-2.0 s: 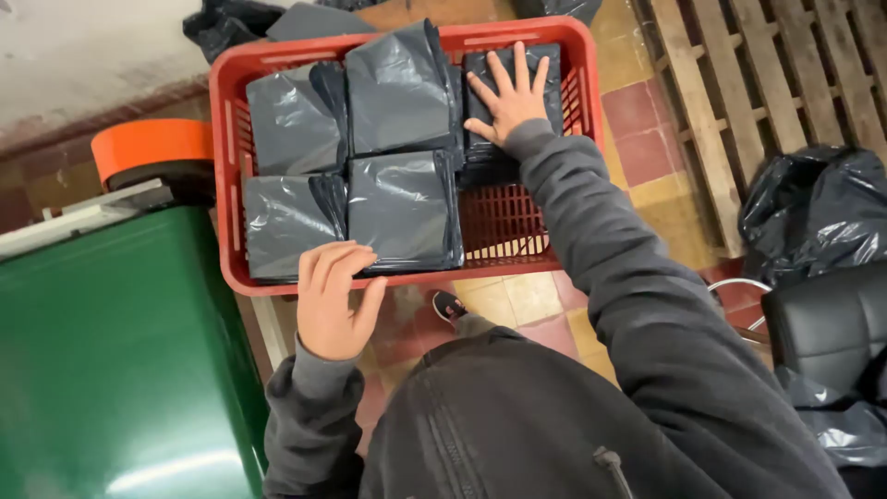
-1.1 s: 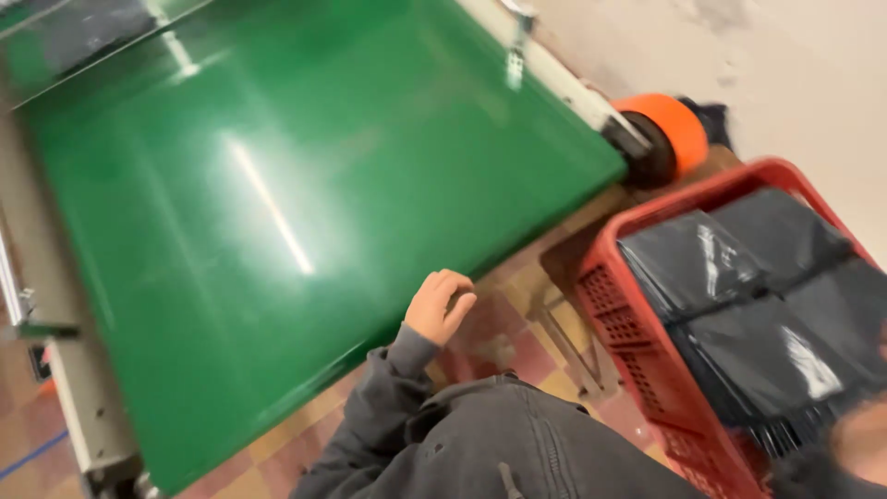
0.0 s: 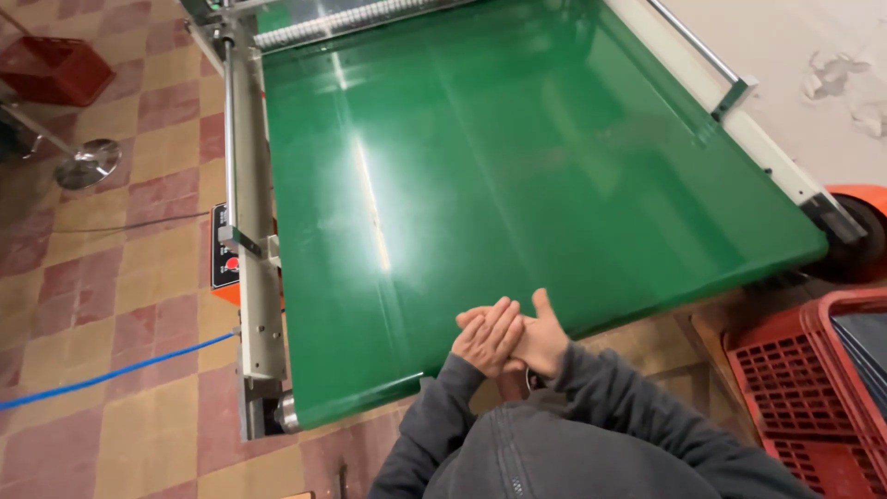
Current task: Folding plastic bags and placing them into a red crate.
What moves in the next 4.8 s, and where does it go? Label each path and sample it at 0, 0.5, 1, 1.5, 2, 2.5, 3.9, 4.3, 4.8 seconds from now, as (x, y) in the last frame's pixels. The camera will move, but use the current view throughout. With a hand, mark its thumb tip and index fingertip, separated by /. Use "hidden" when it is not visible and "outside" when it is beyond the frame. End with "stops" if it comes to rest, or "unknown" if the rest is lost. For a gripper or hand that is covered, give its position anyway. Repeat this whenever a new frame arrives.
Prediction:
dark gray plastic bag: hidden (481, 28) (481, 28) (481, 28) (644, 209) (608, 224) (603, 223) (615, 221) (599, 241)
left hand: (530, 366)/(525, 315) (536, 314)/(528, 285) (558, 357)/(556, 320) (585, 347)/(590, 304) (640, 303)/(645, 298) (555, 196)/(547, 213) (495, 221)/(538, 225) (559, 240)/(540, 216) (578, 307)/(551, 260)
right hand: (545, 280)/(483, 299) (693, 315)/(663, 316) (683, 313)/(663, 323) (695, 316)/(672, 318) (692, 341)/(703, 306) (674, 227)/(682, 214) (662, 211)/(655, 203) (653, 262)/(652, 237) (628, 241)/(649, 202)

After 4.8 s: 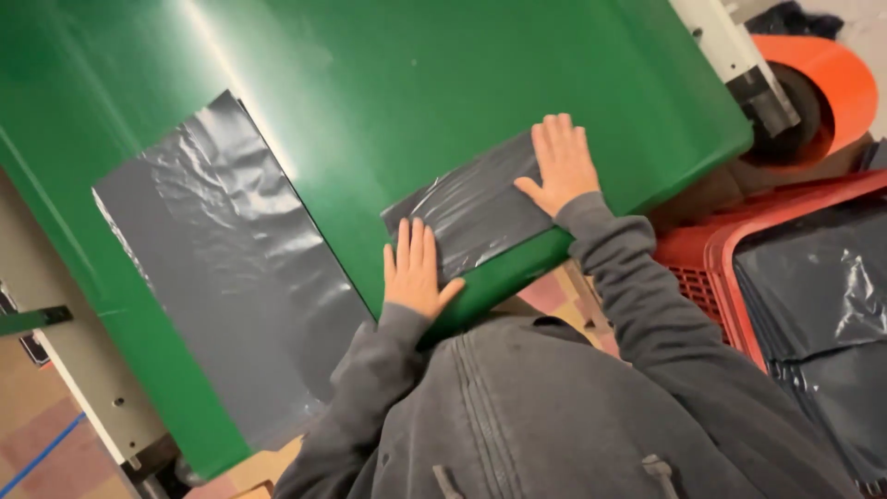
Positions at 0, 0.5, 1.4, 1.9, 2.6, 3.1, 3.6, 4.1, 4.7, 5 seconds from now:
dark gray plastic bag: (474, 208) (492, 214) (506, 181) stops
dark gray plastic bag: (236, 270) (236, 270) (236, 270) (241, 334) (242, 388) (187, 284) (205, 233) (198, 232) (175, 253) (188, 253)
left hand: (466, 284)/(426, 231) (484, 220)/(473, 247) (456, 182)/(453, 190) (289, 398)/(268, 397) (269, 461)/(276, 471) (133, 308)/(129, 300) (155, 261)/(137, 251) (142, 247)/(189, 235) (188, 304)/(148, 297) (249, 324)/(227, 307)
right hand: (516, 182)/(537, 124) (494, 288)/(478, 267) (459, 224)/(451, 178) (456, 283)/(453, 247) (418, 366)/(426, 356) (284, 165)/(271, 187) (245, 152)/(223, 113) (248, 152)/(239, 124) (300, 259)/(274, 249) (245, 173)/(225, 131)

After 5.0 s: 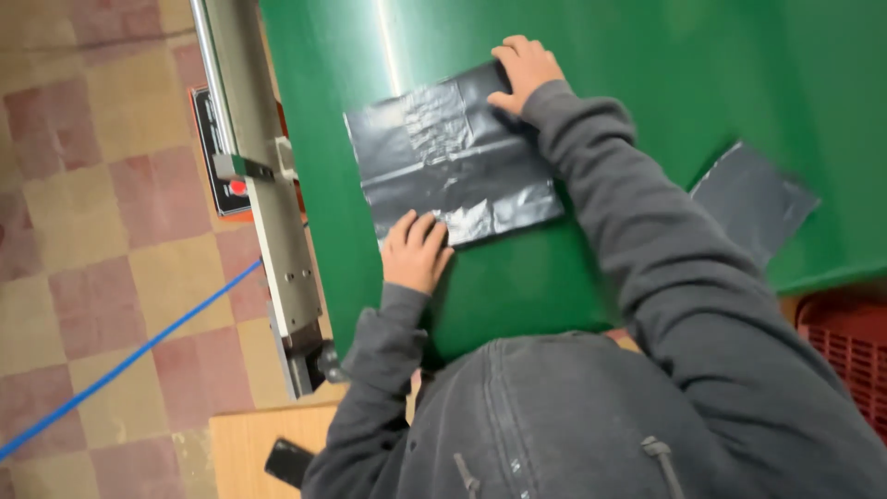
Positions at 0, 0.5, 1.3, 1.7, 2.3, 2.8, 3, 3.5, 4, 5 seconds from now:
dark gray plastic bag: (753, 201) (753, 201) (753, 201) (753, 201) (751, 194) (736, 215) (790, 260) outside outside hidden
dark gray plastic bag: (452, 159) (456, 192) (517, 240) (534, 208) (763, 201) (766, 219) (836, 269) outside outside hidden
left hand: (454, 248)/(444, 224) (452, 245)/(443, 225) (506, 273)/(498, 261) (510, 198)/(475, 188) (743, 178)/(718, 169) (762, 190)/(739, 159) (831, 242)/(843, 223) outside outside (830, 420)/(832, 404)
right hand: (490, 101)/(495, 53) (507, 158)/(504, 150) (527, 313)/(496, 281) (543, 229)/(544, 225) (824, 207)/(830, 219) (811, 223)/(872, 220) outside outside outside outside

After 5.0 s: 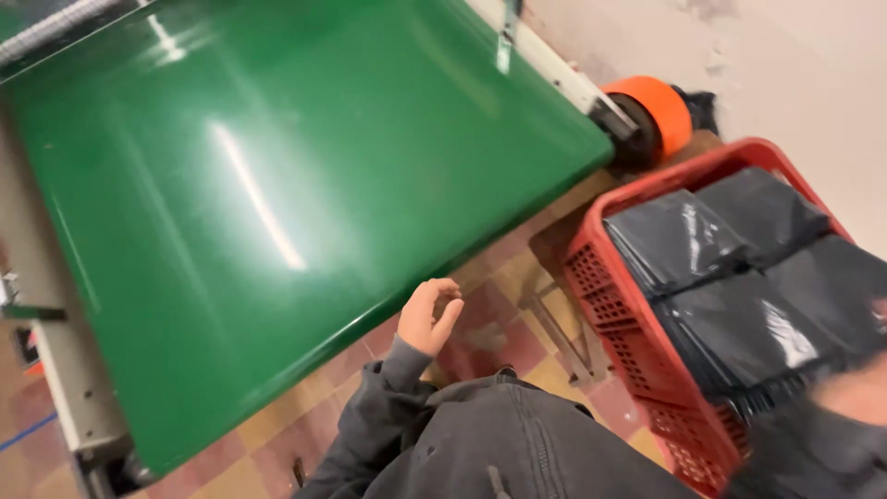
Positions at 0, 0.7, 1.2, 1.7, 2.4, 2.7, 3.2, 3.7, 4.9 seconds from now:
dark gray plastic bag: hidden hidden hidden (380, 155) (392, 178) (394, 164) (389, 163) (383, 159) (383, 184)
left hand: (461, 306)/(458, 294) (331, 361)/(324, 347) (364, 351)/(355, 325) (407, 317)/(397, 274) (391, 270)/(398, 253) (315, 153)/(321, 162) (320, 164)/(308, 160) (366, 154)/(371, 149) (380, 238)/(343, 208)
right hand: (823, 334)/(822, 294) (472, 256)/(482, 251) (488, 250)/(497, 248) (490, 249)/(494, 245) (526, 237)/(539, 211) (446, 127)/(444, 104) (417, 105)/(415, 77) (396, 113)/(390, 102) (420, 170)/(430, 128)

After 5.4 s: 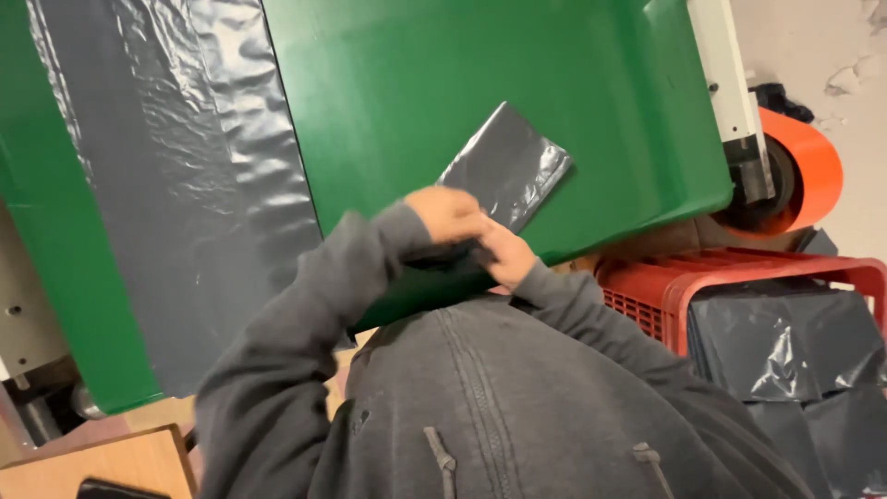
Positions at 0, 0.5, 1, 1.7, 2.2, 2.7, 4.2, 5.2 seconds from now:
dark gray plastic bag: (496, 180) (514, 178) (504, 169) stops
dark gray plastic bag: (180, 173) (180, 173) (180, 173) (206, 290) (183, 317) (169, 311) (184, 127) (231, 231)
left hand: (480, 218)/(465, 232) (480, 161)/(462, 165) (440, 177)/(433, 162) (256, 349)/(199, 306) (190, 388)/(197, 382) (224, 414)/(208, 404) (89, 111)/(158, 104) (232, 288)/(227, 278)
right hand: (478, 264)/(468, 218) (550, 194)/(568, 162) (453, 202)/(455, 147) (330, 353)/(284, 308) (319, 352)/(293, 327) (317, 366)/(303, 332) (217, 46)/(213, 38) (260, 282)/(219, 266)

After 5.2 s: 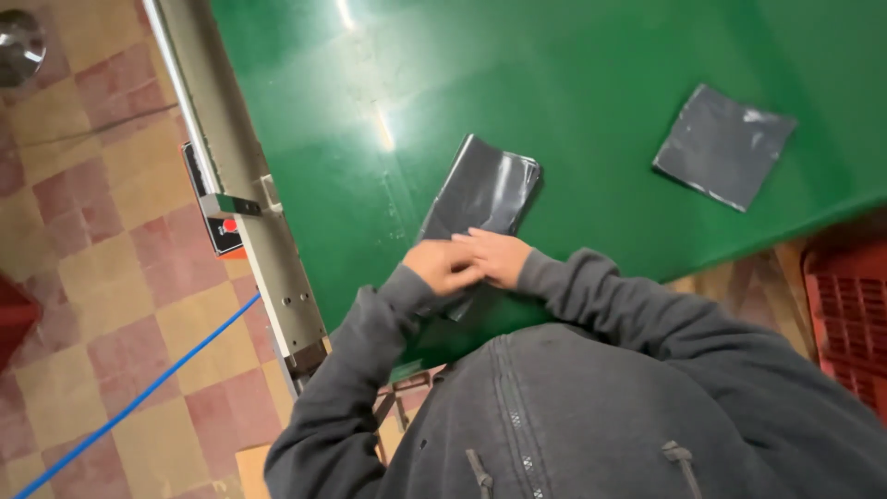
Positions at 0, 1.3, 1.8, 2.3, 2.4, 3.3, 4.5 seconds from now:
dark gray plastic bag: (723, 147) (730, 131) (718, 143) outside outside outside outside
dark gray plastic bag: (478, 215) (738, 133) (731, 142) outside outside outside outside
left hand: (473, 268)/(462, 262) (702, 102)/(673, 101) (695, 125)/(673, 108) outside outside outside outside
right hand: (483, 267)/(454, 252) (777, 130)/(792, 129) (751, 145)/(800, 103) outside outside outside outside

